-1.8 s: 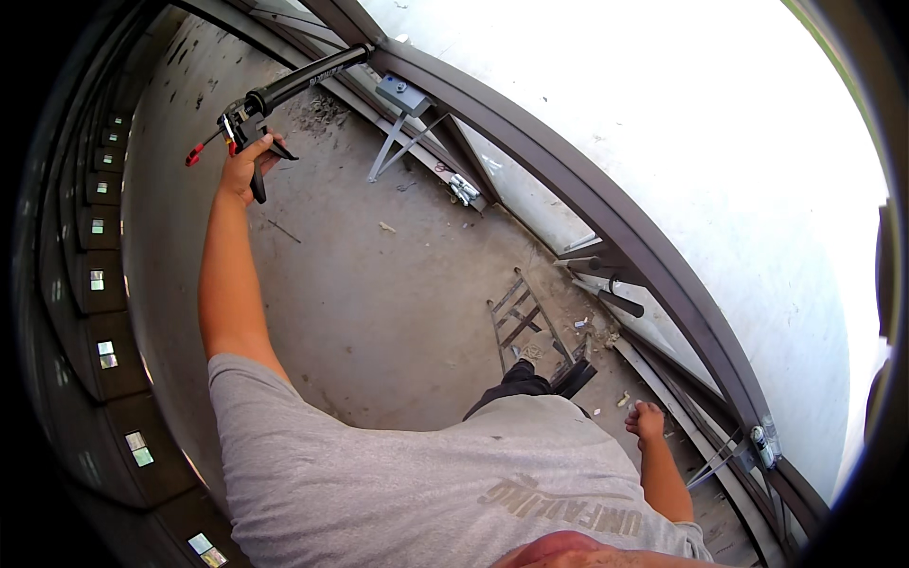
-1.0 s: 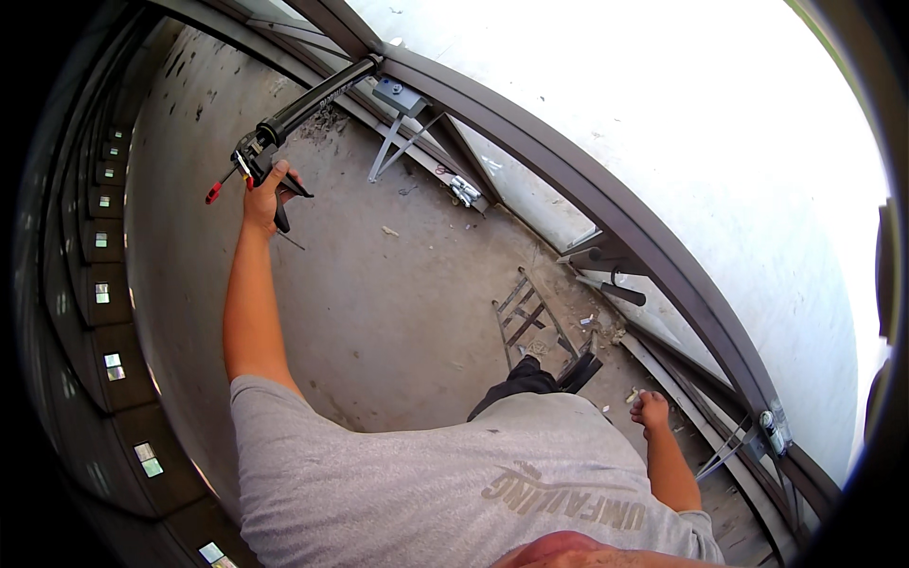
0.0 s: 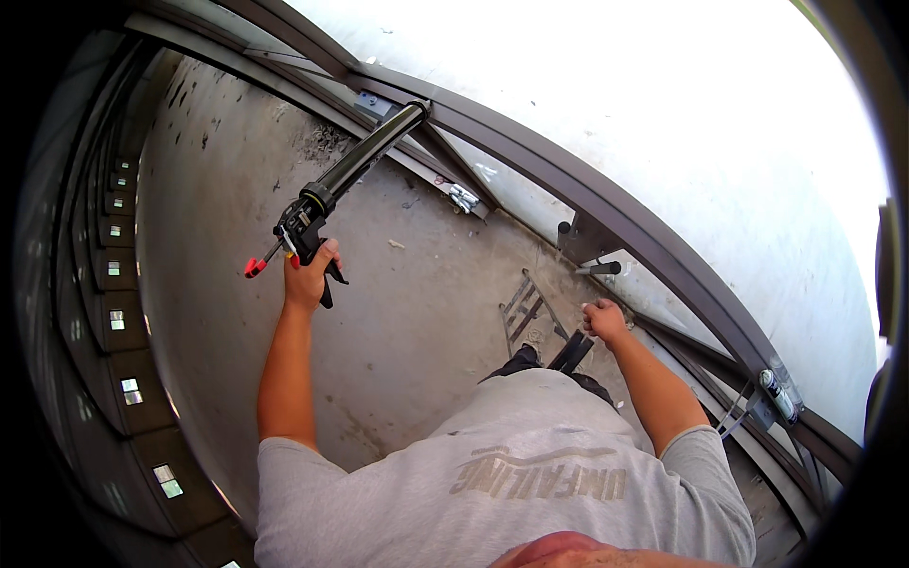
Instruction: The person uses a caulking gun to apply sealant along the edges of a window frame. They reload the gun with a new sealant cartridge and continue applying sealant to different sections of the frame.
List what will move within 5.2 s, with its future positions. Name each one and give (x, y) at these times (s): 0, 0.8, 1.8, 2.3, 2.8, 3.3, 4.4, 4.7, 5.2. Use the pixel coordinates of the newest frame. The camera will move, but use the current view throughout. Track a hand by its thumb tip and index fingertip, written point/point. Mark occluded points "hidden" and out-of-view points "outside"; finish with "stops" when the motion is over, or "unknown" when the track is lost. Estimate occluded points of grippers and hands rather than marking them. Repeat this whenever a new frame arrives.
black caulking gun: (341, 176) (361, 197) (355, 198) (351, 199) (360, 202) (366, 203) (398, 216) (404, 217) (409, 226)
nozzle with black screw cap: (419, 111) (439, 107) (426, 102) (433, 110) (446, 111) (450, 117) (525, 146) (552, 159) (586, 185)
left hand: (332, 241)/(328, 242) (351, 267)/(342, 264) (353, 270)/(351, 247) (343, 267)/(343, 251) (346, 274)/(348, 260) (347, 276)/(348, 264) (342, 289)/(345, 274) (331, 287)/(338, 269) (320, 290)/(334, 265)
right hand: (582, 306)/(585, 310) (420, 124)/(409, 146) (400, 125)/(399, 140) (398, 128)/(396, 140) (411, 135)/(409, 148) (417, 139)/(414, 152) (485, 162)/(473, 175) (509, 171)/(493, 183) (546, 193)/(525, 199)

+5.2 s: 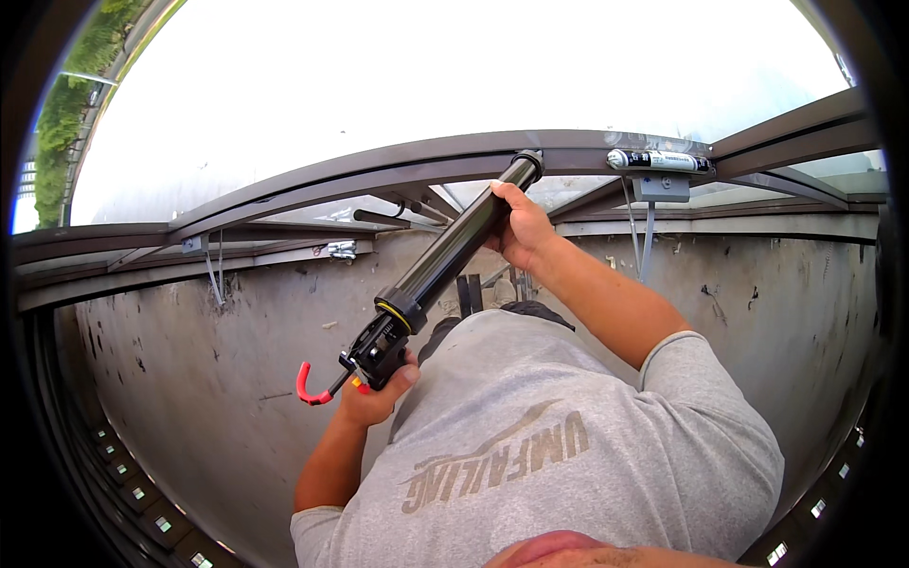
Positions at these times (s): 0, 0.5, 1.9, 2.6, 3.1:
black caulking gun: (432, 274) (464, 275) (574, 252) (602, 294) (553, 302)
nozzle with black screw cap: (528, 162) (541, 158) (545, 174) (572, 168) (579, 171)
left hand: (414, 370)/(401, 347) (377, 394)/(391, 329) (494, 337)/(539, 290) (472, 306)/(491, 297) (442, 275)/(452, 270)
right hand: (496, 184)/(484, 198) (532, 185)/(500, 190) (541, 356)/(544, 275) (563, 370)/(574, 355) (553, 362)/(568, 337)

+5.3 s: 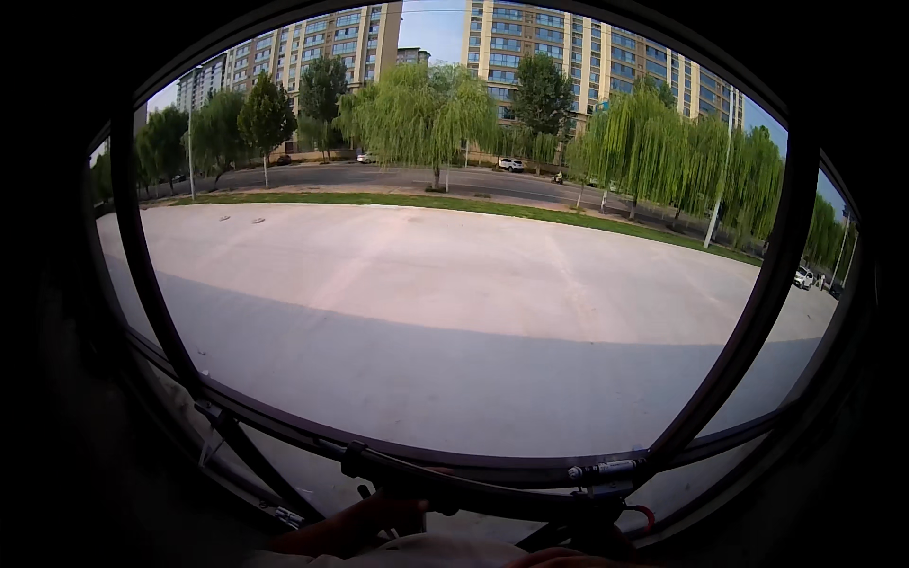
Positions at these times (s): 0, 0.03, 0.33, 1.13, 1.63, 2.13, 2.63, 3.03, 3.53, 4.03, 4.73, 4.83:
black caulking gun: (490, 497) (488, 497) (469, 473) (437, 457) (394, 489) (403, 514) (403, 523) (381, 533) (376, 526) (401, 532) (411, 547) (412, 538)
nozzle with black screw cap: (349, 457) (346, 458) (329, 424) (282, 409) (282, 408) (318, 464) (316, 479) (303, 486) (333, 465) (409, 501) (422, 540) (422, 527)
left hand: (426, 503)/(450, 477) (423, 502)/(447, 475) (425, 481)/(434, 449) (319, 431)/(347, 427) (384, 471)/(380, 442) (409, 507)/(405, 484) (416, 522)/(405, 498) (393, 546)/(393, 518) (403, 540)/(398, 517) (414, 549)/(409, 528) (419, 562)/(421, 542) (420, 556)/(415, 536)
right hand: (587, 530)/(568, 525) (585, 525)/(566, 521) (558, 508)/(541, 509) (548, 478)/(509, 486) (479, 524)/(469, 537) (463, 543)/(457, 550) (449, 541)/(442, 545) (422, 548)/(429, 560) (421, 562)/(419, 564) (440, 526)/(436, 517) (419, 560)/(407, 525) (420, 548)/(424, 508)

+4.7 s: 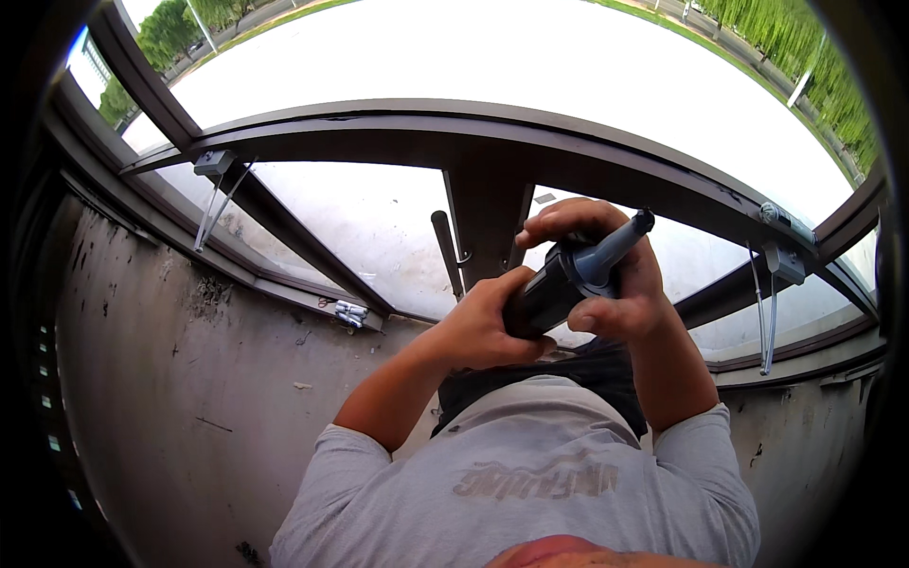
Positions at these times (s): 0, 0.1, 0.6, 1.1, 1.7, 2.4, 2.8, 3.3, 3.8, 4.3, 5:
black caulking gun: (531, 310) (532, 289) (538, 286) (501, 293) (526, 296) (559, 289) (563, 289) (563, 284) (562, 281) (576, 284) (520, 318)
nozzle with black screw cap: (591, 264) (579, 236) (594, 226) (544, 225) (604, 243) (628, 233) (633, 231) (656, 213) (643, 204) (657, 229) (577, 303)
crumpled empty sealant pack: hidden hidden hidden hidden hidden hidden hidden (608, 238) (607, 237) (630, 250) (564, 288)
left hand: (545, 347)/(549, 297) (545, 332)/(538, 286) (550, 319)/(534, 282) (534, 312)/(521, 275) (551, 323)/(538, 286) (573, 320)/(556, 286) (575, 319)/(559, 284) (574, 317)/(556, 283) (570, 315)/(552, 282) (567, 321)/(556, 282) (520, 348)/(504, 320)
right hand: (581, 326)/(549, 222) (572, 295)/(578, 191) (615, 272)/(615, 181) (598, 295)/(605, 181) (615, 241)/(592, 222) (639, 225)/(627, 211) (650, 221)/(640, 210) (696, 202)/(656, 180) (675, 191)/(655, 180) (685, 212)/(666, 210) (595, 289)/(575, 288)

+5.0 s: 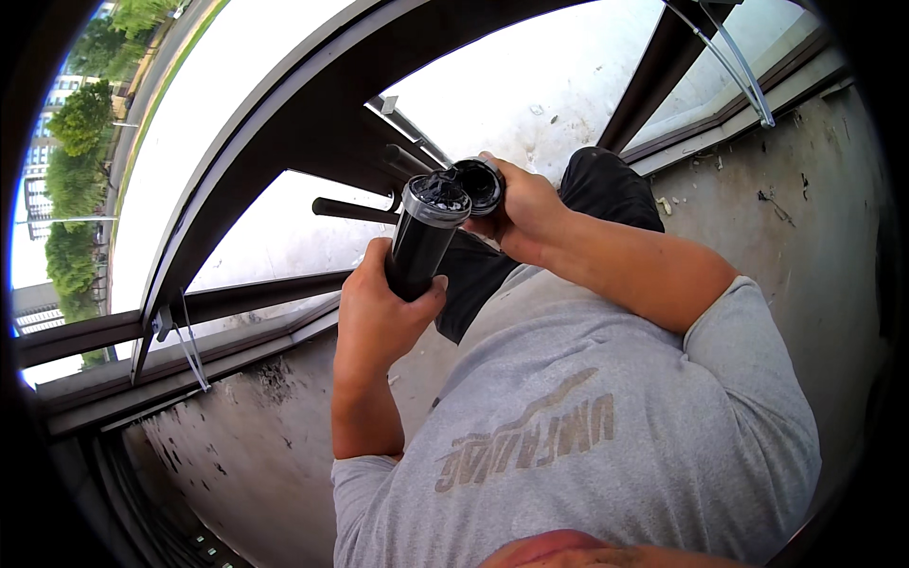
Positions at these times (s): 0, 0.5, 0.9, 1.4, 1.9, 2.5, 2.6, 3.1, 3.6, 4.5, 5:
black caulking gun: (416, 256) (406, 251) (406, 243) (421, 245) (402, 275) (326, 199) (324, 203) (283, 241) (283, 237) (340, 242) (344, 253)
nozzle with black screw cap: (477, 186) (476, 181) (477, 183) (435, 192) (382, 205) (269, 186) (266, 189) (226, 224) (324, 209) (351, 180) (350, 190)
crumpled empty sealant pack: (439, 190) (423, 182) (422, 171) (461, 172) (445, 210) (249, 109) (243, 118) (181, 186) (222, 152) (299, 172) (854, 129)
left hand: (438, 283)/(403, 270) (436, 278)/(398, 264) (430, 273)/(403, 247) (440, 293)/(421, 222) (418, 317)/(405, 236) (304, 271)/(265, 180) (300, 273)/(262, 180) (257, 304)/(220, 203) (317, 241)/(273, 200) (377, 233)/(328, 188) (373, 247)/(328, 173)
right hand: (486, 157)/(463, 173) (489, 151)/(469, 167) (487, 152)/(469, 168) (448, 192)/(435, 187) (386, 183)/(371, 201) (446, 228)/(452, 238) (457, 240)/(468, 251) (466, 255)/(464, 260) (400, 177)/(403, 170) (307, 241)/(300, 134) (666, 46)/(628, 53)

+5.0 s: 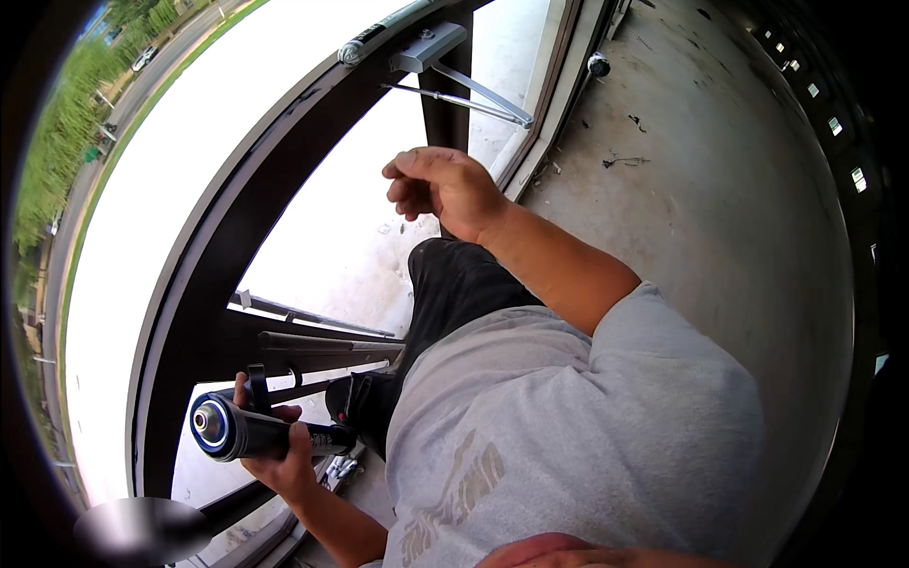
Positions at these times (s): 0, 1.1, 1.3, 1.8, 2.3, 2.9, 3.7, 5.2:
black caulking gun: (277, 437) (271, 465) (271, 464) (271, 447) (274, 458) (279, 426) (283, 465) (293, 263)
nozzle with black screw cap: (256, 389) (248, 410) (251, 412) (256, 398) (257, 404) (219, 381) (263, 402) (218, 392)
left hand: (294, 424)/(235, 383) (303, 454)/(232, 403) (305, 456)/(236, 406) (309, 443)/(243, 394) (313, 456)/(245, 399) (321, 436)/(269, 392) (314, 465)/(250, 415) (244, 402)/(215, 376)
right hand: (409, 149)/(390, 171) (256, 143)/(285, 180) (252, 150)/(275, 189) (236, 191)/(267, 220) (368, 194)/(338, 300) (307, 285)/(318, 284) (296, 327)/(275, 318) (331, 363)/(364, 380)

